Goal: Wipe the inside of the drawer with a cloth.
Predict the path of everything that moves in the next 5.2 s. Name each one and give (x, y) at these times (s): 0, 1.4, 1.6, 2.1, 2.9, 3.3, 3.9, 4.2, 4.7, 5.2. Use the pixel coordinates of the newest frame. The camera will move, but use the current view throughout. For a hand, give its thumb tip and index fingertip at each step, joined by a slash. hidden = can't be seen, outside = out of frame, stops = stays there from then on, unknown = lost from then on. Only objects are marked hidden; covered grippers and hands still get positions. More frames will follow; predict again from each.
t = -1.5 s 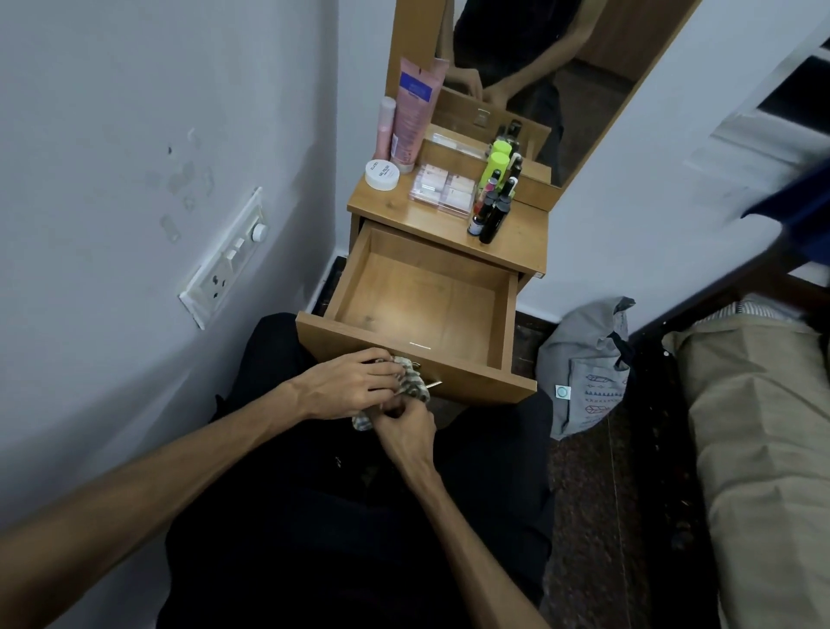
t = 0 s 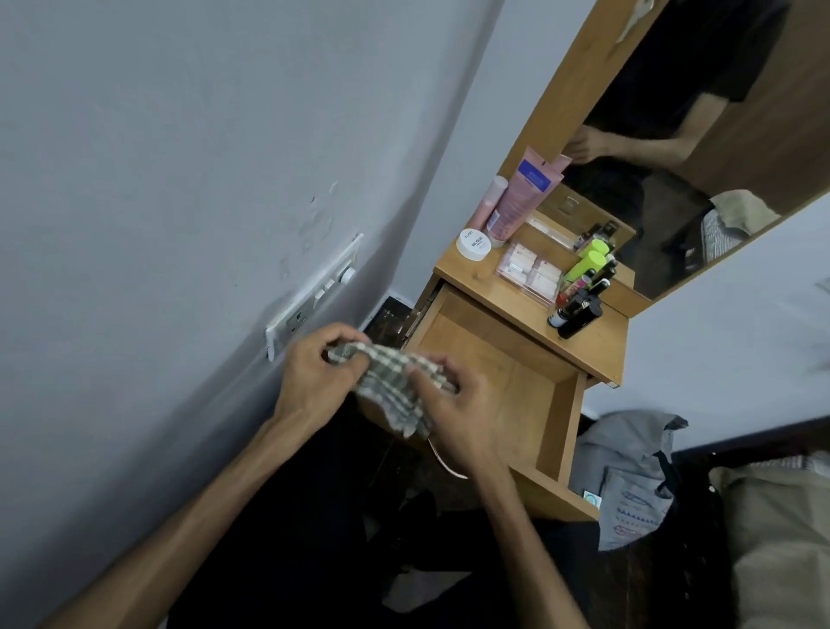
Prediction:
green and white checked cloth: (390, 383) (373, 343) (368, 346) (386, 329) (487, 337) (543, 371) (686, 377) (712, 337) (650, 324) (641, 315)
left hand: (361, 358)/(368, 347) (364, 355)/(379, 357) (361, 357)/(366, 367) (367, 325)/(370, 333) (454, 294)/(472, 273) (500, 329)/(501, 319) (614, 372)/(599, 347) (632, 370)/(635, 354) (574, 360)/(589, 357) (541, 374)/(562, 371)
right hand: (415, 372)/(414, 368) (387, 321)/(394, 323) (387, 327)/(395, 338) (408, 307)/(410, 325) (460, 338)/(456, 334) (516, 368)/(504, 359) (640, 383)/(639, 374) (674, 346)/(676, 336) (633, 335)/(632, 337) (619, 328)/(633, 313)

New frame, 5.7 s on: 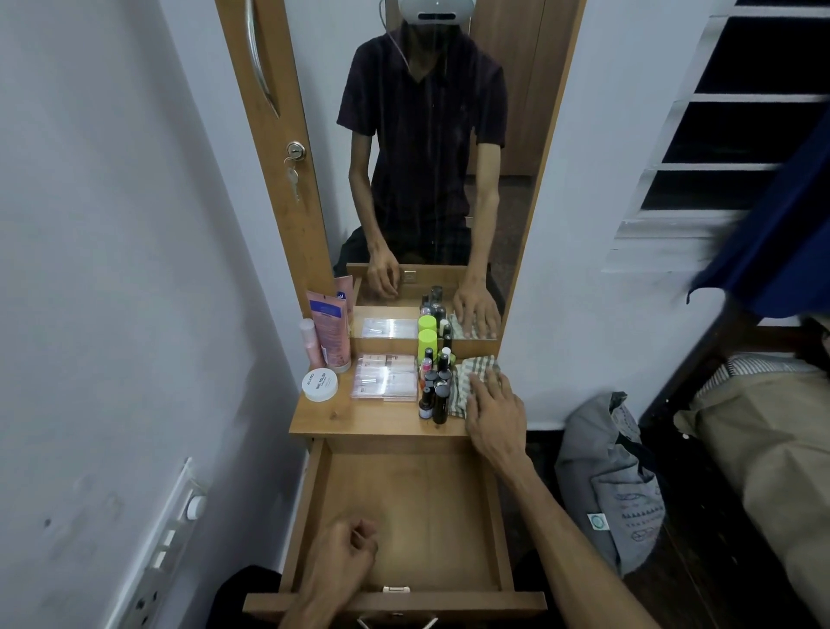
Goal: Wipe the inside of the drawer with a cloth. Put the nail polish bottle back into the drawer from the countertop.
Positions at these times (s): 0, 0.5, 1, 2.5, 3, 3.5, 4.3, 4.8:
small dark bottle with pale label: (425, 405) (425, 405) (428, 396) (459, 454) (455, 452) (456, 453) hidden hidden
tall black bottle: (441, 402) (441, 402) (442, 396) (470, 455) (470, 452) (470, 453) hidden hidden
left hand: (368, 545)/(377, 539) (403, 455)/(408, 447) (429, 403)/(426, 386) (459, 460)/(456, 451) (456, 455)/(454, 451) (456, 456)/(450, 450) (430, 395)/(426, 380) (429, 395)/(428, 375)
right hand: (473, 395)/(475, 375) (464, 404)/(468, 390) (436, 404)/(447, 387) (469, 463)/(471, 451) (469, 457)/(472, 448) (472, 461)/(478, 452) (449, 398)/(455, 383) (437, 396)/(441, 378)

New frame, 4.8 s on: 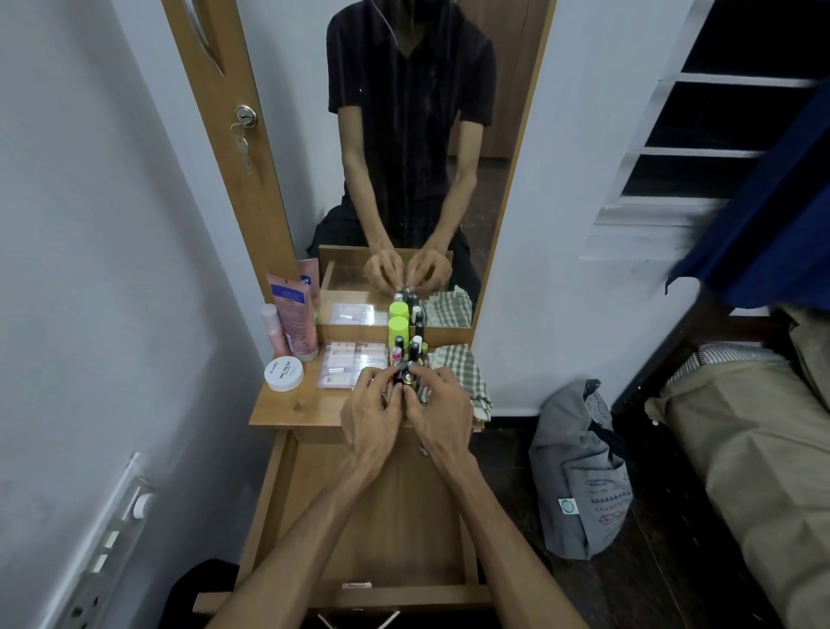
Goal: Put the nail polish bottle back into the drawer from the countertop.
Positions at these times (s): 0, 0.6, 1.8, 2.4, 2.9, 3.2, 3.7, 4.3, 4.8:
dark nail polish with black cap: (398, 377) (396, 388) (421, 460) (429, 460) (428, 454) (428, 452) hidden hidden hidden
nail polish with gold cap: (407, 380) (411, 389) (438, 469) (446, 463) (445, 454) (445, 453) (443, 451) stops
left hand: (397, 386)/(396, 365) (398, 394)/(394, 380) (424, 471)/(419, 458) (431, 471)/(431, 457) (429, 462)/(430, 447) (425, 460)/(428, 443) (409, 432)/(410, 430) (399, 376)/(396, 356) (405, 381)/(396, 367)
right hand: (406, 387)/(411, 368) (407, 396)/(411, 380) (430, 473)/(436, 457) (438, 469)/(443, 454) (439, 466)/(442, 452) (440, 465)/(442, 452) (431, 431)/(431, 428) (410, 376)/(417, 362) (411, 383)/(416, 372)

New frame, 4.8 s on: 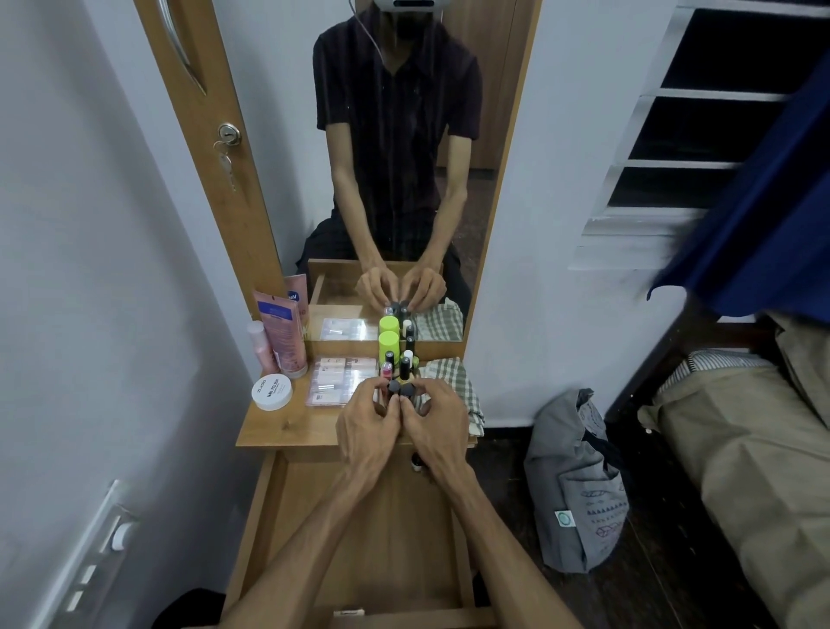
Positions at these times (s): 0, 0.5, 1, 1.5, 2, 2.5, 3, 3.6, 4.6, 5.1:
brown nail polish with gray cap: (394, 389) (391, 400) (391, 455) (420, 490) (425, 480) (423, 478) (422, 479) (421, 482) (421, 482) hidden
mauve nail polish with gray cap: (409, 390) (409, 401) (410, 458) (438, 492) (440, 483) (439, 480) (438, 484) (438, 484) (438, 484) hidden
pink nail polish bottle: (386, 372) (386, 372) (386, 372) (386, 372) (386, 372) (386, 372) (386, 372) (386, 372) (385, 391) (396, 466)
beige nail polish with black cap: hidden (404, 378) (404, 378) (404, 378) (404, 378) (404, 378) (404, 378) (404, 378) (403, 390) (412, 476)
left hand: (396, 397)/(387, 383) (398, 408)/(388, 395) (398, 465)/(391, 451) (426, 502)/(420, 487) (429, 493)/(425, 471) (424, 492)/(424, 470) (418, 481)/(418, 467) (388, 376)/(378, 370) (393, 395)/(386, 390) (403, 471)/(397, 461)
right hand: (402, 399)/(407, 388) (403, 407)/(410, 397) (403, 466)/(414, 456) (431, 502)/(439, 488) (433, 493)/(439, 480) (435, 494)/(437, 480) (429, 479)/(432, 470) (408, 373)/(413, 370) (400, 385)/(407, 382) (410, 464)/(416, 462)

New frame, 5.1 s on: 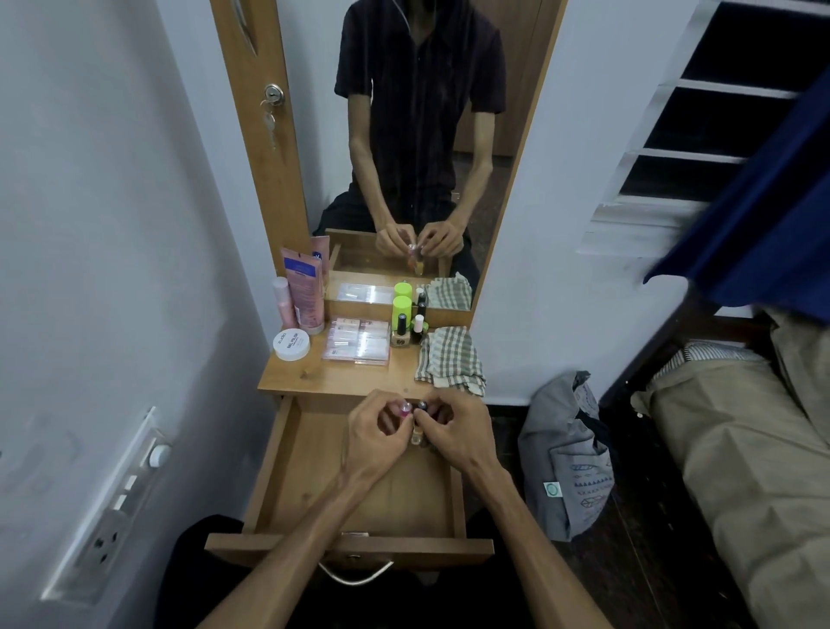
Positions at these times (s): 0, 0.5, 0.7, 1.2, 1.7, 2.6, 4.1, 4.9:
pink nail polish bottle: (405, 411) (420, 449) (421, 449) (428, 444) stops
beige nail polish with black cap: (418, 423) (442, 451) (441, 450) (443, 446) (443, 445) (439, 453) (439, 453) hidden
clear nail polish with black cap: (401, 332) (401, 332) (401, 332) (401, 332) (401, 332) (401, 332) (408, 374) (417, 458)
dark nail polish with white cap: (418, 329) (418, 329) (418, 329) (418, 329) (418, 329) (418, 329) (427, 376) (439, 463)
left hand: (410, 418)/(406, 408) (423, 456)/(420, 450) (425, 455)/(423, 448) (432, 447)/(429, 440) (432, 451)/(425, 433) (404, 325)/(398, 315) (417, 374)/(403, 373) (424, 458)/(411, 463)
right hand: (417, 411)/(423, 410) (438, 452)/(444, 451) (437, 451)/(444, 450) (437, 449)/(445, 450) (436, 448)/(442, 440) (424, 323)/(427, 324) (424, 376)/(432, 376) (433, 466)/(443, 468)

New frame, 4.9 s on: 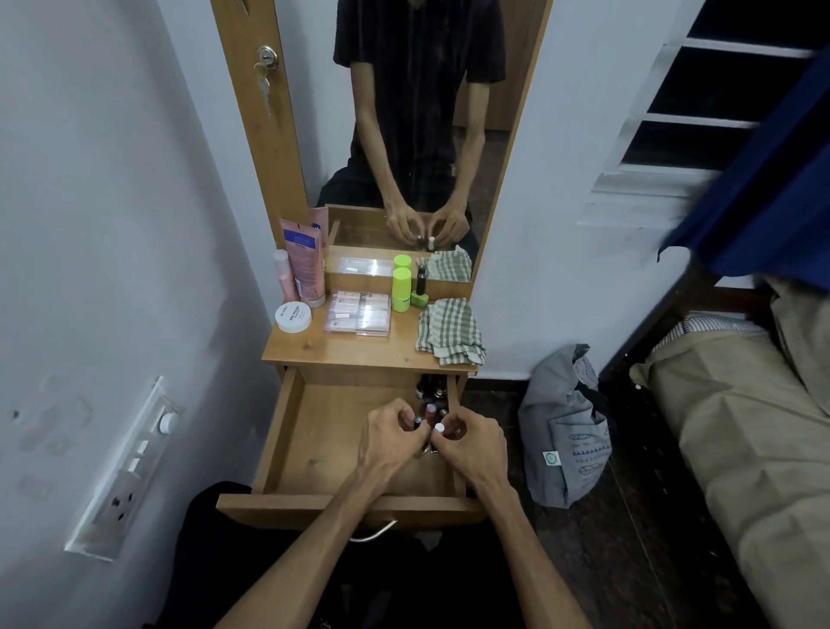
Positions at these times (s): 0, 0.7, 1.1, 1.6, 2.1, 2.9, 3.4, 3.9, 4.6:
lime green cylindrical bottle: (402, 289) (402, 289) (402, 289) (402, 289) (402, 289) (402, 281) (404, 285) (408, 308) (416, 428)
green nail polish with black cap: (419, 296) (419, 296) (419, 296) (419, 296) (419, 296) (422, 277) (423, 282) (427, 315) (435, 445)
left hand: (425, 423)/(412, 428) (434, 423)/(420, 428) (437, 426)/(423, 430) (418, 398)/(414, 404) (407, 305)/(399, 301) (408, 276)/(395, 276) (414, 283)/(399, 281) (418, 308)/(400, 304) (427, 427)/(409, 420)
right hand: (434, 430)/(444, 432) (435, 428)/(447, 433) (440, 431)/(449, 432) (439, 416)/(443, 417) (422, 327)/(421, 327) (416, 271)/(421, 272) (419, 281)/(424, 270) (423, 303)/(428, 299) (433, 427)/(443, 428)

